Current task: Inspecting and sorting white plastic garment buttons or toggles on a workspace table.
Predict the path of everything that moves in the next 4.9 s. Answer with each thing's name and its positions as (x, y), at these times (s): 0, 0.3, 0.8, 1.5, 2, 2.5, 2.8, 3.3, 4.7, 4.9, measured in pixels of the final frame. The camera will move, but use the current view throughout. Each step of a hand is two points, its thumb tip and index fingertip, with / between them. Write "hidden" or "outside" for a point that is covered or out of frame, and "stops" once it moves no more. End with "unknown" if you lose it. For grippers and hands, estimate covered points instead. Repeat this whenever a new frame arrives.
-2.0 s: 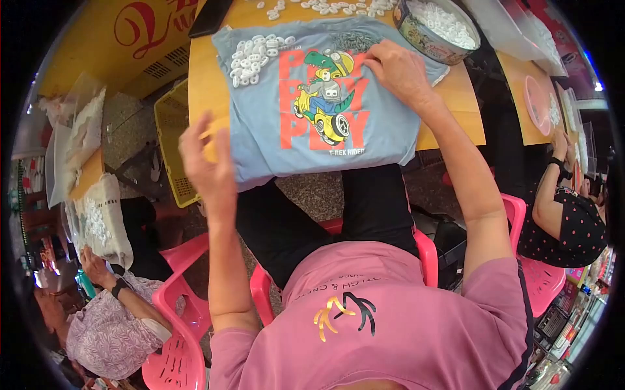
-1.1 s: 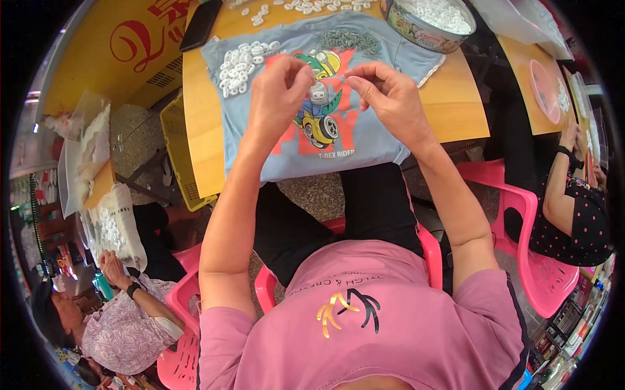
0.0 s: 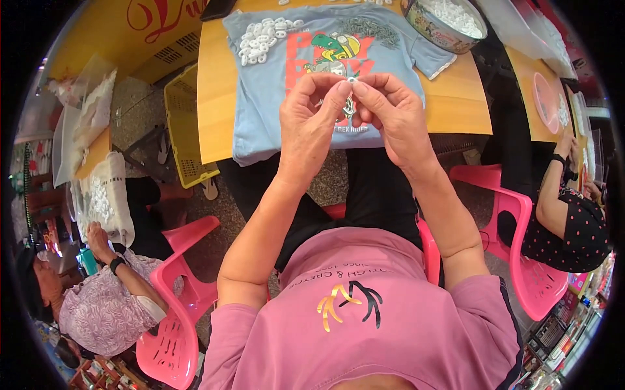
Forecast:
white plastic toggle insert: (352, 81) (349, 90) (343, 93) (348, 95) (347, 95) (350, 94) (353, 90) (348, 90) stops
small metal spring: (354, 82) (353, 86) (352, 92) (355, 95) (354, 95) hidden hidden hidden (354, 90) (353, 90)
left hand: (344, 84)/(344, 83) (341, 89)/(341, 87) (342, 95)/(340, 86) (347, 97)/(344, 93) (348, 96)/(343, 95) (348, 96)/(344, 97) (352, 94)/(346, 95) (348, 93)/(342, 92) stops

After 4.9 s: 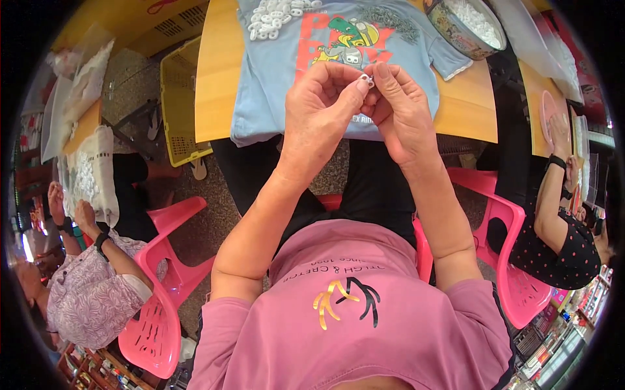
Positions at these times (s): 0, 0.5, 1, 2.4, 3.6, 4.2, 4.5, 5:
white plastic toggle insert: (366, 80) (364, 78) (351, 84) (312, 91) (288, 85) (320, 85) (339, 96) (336, 98)
white oval toggle shell: hidden hidden hidden hidden hidden (339, 74) (344, 85) (345, 86)
left hand: (370, 83)/(364, 76) (367, 81)/(361, 79) (349, 83)/(346, 82) (309, 94)/(309, 91) (289, 87)/(287, 83) (317, 89)/(317, 84) (335, 100)/(334, 92) (335, 104)/(332, 95)
right hand: (386, 67)/(367, 70) (382, 70)/(368, 72) (368, 77)/(358, 76) (321, 89)/(322, 91) (302, 17)/(306, 11) (357, 75)/(336, 61) (362, 90)/(349, 71) (367, 94)/(356, 78)

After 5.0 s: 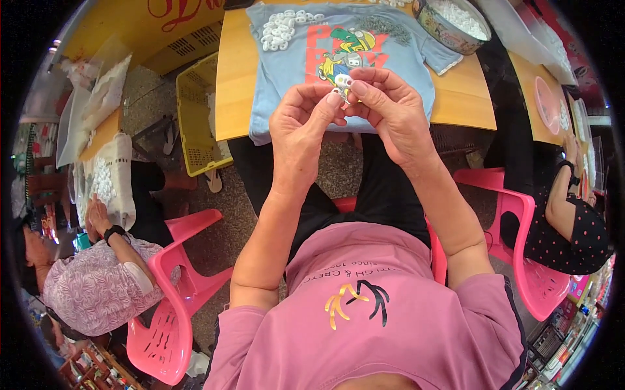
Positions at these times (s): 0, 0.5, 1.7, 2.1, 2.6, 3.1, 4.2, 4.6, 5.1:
white plastic toggle insert: (336, 92) (335, 90) (337, 89) (338, 88) (336, 90) (334, 88) (327, 84) (325, 85) (333, 85)
left hand: (335, 96)/(332, 90) (336, 94)/(333, 90) (337, 92)/(333, 90) (336, 91)/(334, 90) (336, 93)/(333, 92) (336, 88)/(329, 88) (315, 85)/(319, 82) (321, 86)/(323, 88) (332, 87)/(328, 89)
right hand: (362, 86)/(352, 74) (366, 80)/(358, 70) (364, 82)/(352, 68) (365, 82)/(351, 70) (359, 85)/(349, 71) (349, 88)/(341, 75) (333, 95)/(334, 69) (341, 84)/(334, 73) (347, 79)/(350, 86)

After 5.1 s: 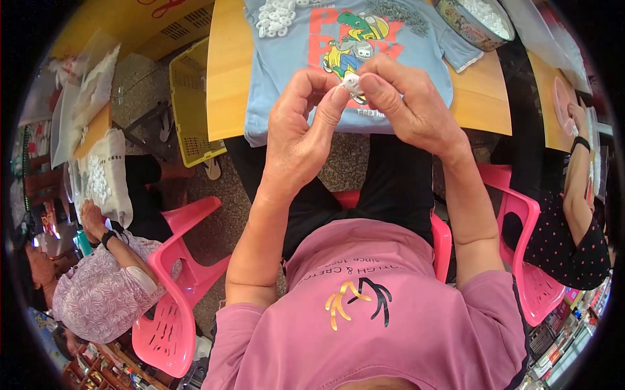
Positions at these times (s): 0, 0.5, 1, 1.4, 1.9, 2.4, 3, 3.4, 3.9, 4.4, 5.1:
white plastic toggle insert: (346, 86) (352, 84) (359, 91) (354, 88) hidden hidden (347, 73) (347, 75) (363, 74) (337, 68) (301, 80)
white oval toggle shell: (353, 82) (361, 82) (367, 90) (362, 88) (355, 89) (347, 103) (354, 72) (356, 77) (372, 74) (402, 69) (403, 67)
left hand: (345, 90)/(340, 89) (351, 91)/(351, 99) (357, 96)/(358, 104) (350, 88)/(352, 74) (335, 77)/(380, 61) (334, 105)/(378, 81) (345, 80)/(350, 71) (347, 80)/(350, 79) (358, 78)/(355, 79) (328, 62)/(339, 65) (291, 78)/(300, 80)
right hand: (364, 82)/(365, 87) (373, 80)/(367, 90) (374, 90)/(366, 91) (373, 86)/(361, 102) (368, 87)/(345, 94) (354, 109)/(347, 108) (363, 74)/(360, 81) (367, 77)/(367, 69) (380, 75)/(378, 67) (406, 63)/(409, 56) (376, 76)/(379, 71)

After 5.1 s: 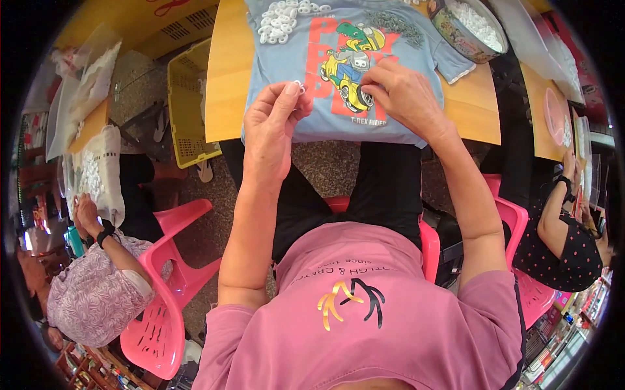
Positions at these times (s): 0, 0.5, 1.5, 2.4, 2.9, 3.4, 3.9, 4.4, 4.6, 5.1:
white plastic toggle insert: (299, 87) (292, 108) (286, 113) (289, 101) (343, 63) (349, 70) (349, 70) (341, 67) (339, 61) (345, 75)
small metal spring: hidden hidden hidden (372, 37) (360, 55) (355, 67) (354, 68) (347, 66) (346, 61) hidden
left hand: (290, 84)/(298, 87) (286, 107)/(294, 104) (282, 112)/(288, 110) (279, 102)/(288, 101) (339, 65)/(340, 63) (348, 72)/(346, 70) (352, 75)/(348, 73) (338, 66)/(341, 68) (333, 61)/(336, 65) (344, 75)/(341, 80)
right hand: (370, 85)/(374, 81) (388, 48)/(390, 42) (377, 48)/(374, 41) (379, 39)/(369, 34) (379, 51)/(363, 55) (368, 62)/(357, 64) (367, 64)/(356, 64) (359, 61)/(352, 65) (367, 55)/(358, 55) (357, 79)/(364, 75)

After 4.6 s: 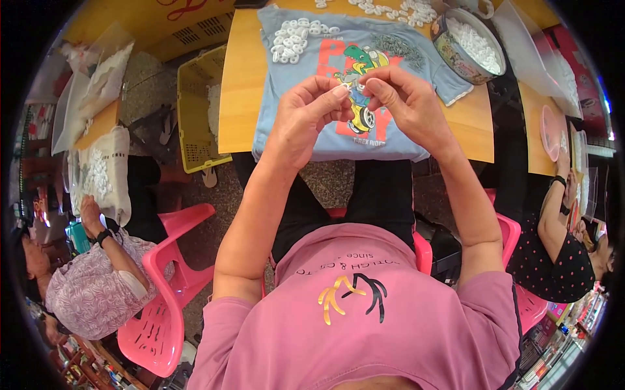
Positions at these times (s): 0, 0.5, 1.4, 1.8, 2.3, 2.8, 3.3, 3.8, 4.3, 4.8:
white plastic toggle insert: (347, 87) (351, 100) (342, 117) (344, 118) (347, 111) (353, 116) (351, 117) (352, 117) (344, 106) hidden
white oval toggle shell: (400, 99) (400, 99) (400, 99) (399, 99) (375, 103) (369, 113) (367, 115) (358, 115) (350, 104) (345, 128)
left hand: (341, 87)/(344, 90) (351, 101)/(348, 105) (343, 118)/(338, 120) (345, 118)/(342, 120) (347, 113)/(345, 115) (353, 118)/(350, 119) (352, 120)/(348, 121) (349, 121)/(349, 121) (346, 112)/(347, 110) (338, 125)/(364, 117)
right hand: (372, 83)/(364, 81) (362, 104)/(369, 101) (352, 125)/(355, 125) (393, 96)/(393, 90) (382, 103)/(374, 95) (378, 113)/(365, 101) (376, 115)/(364, 102) (367, 120)/(359, 103) (360, 111)/(351, 97) (359, 128)/(353, 85)

